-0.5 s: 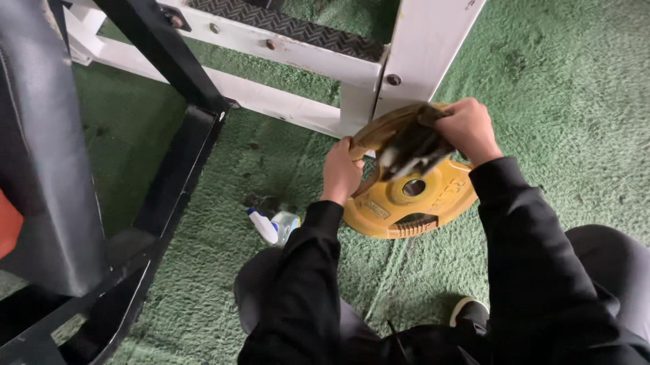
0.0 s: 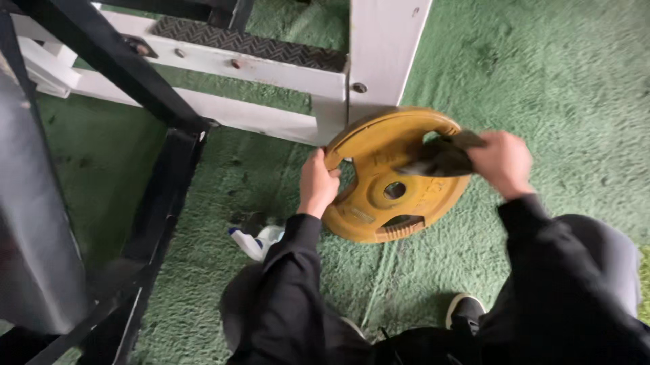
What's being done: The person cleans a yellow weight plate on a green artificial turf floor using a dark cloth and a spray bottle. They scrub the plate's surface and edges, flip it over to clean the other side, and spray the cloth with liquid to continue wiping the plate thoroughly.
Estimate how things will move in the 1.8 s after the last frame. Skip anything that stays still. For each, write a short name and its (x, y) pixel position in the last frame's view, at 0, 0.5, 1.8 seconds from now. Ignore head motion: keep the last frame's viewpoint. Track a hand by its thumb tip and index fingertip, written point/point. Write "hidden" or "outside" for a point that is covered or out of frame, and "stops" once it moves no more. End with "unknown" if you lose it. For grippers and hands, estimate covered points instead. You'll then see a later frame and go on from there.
dark cloth: (445, 155) (465, 168) (368, 153)
right hand: (469, 149)/(472, 151) (491, 162)/(482, 152) (359, 159)/(367, 157)

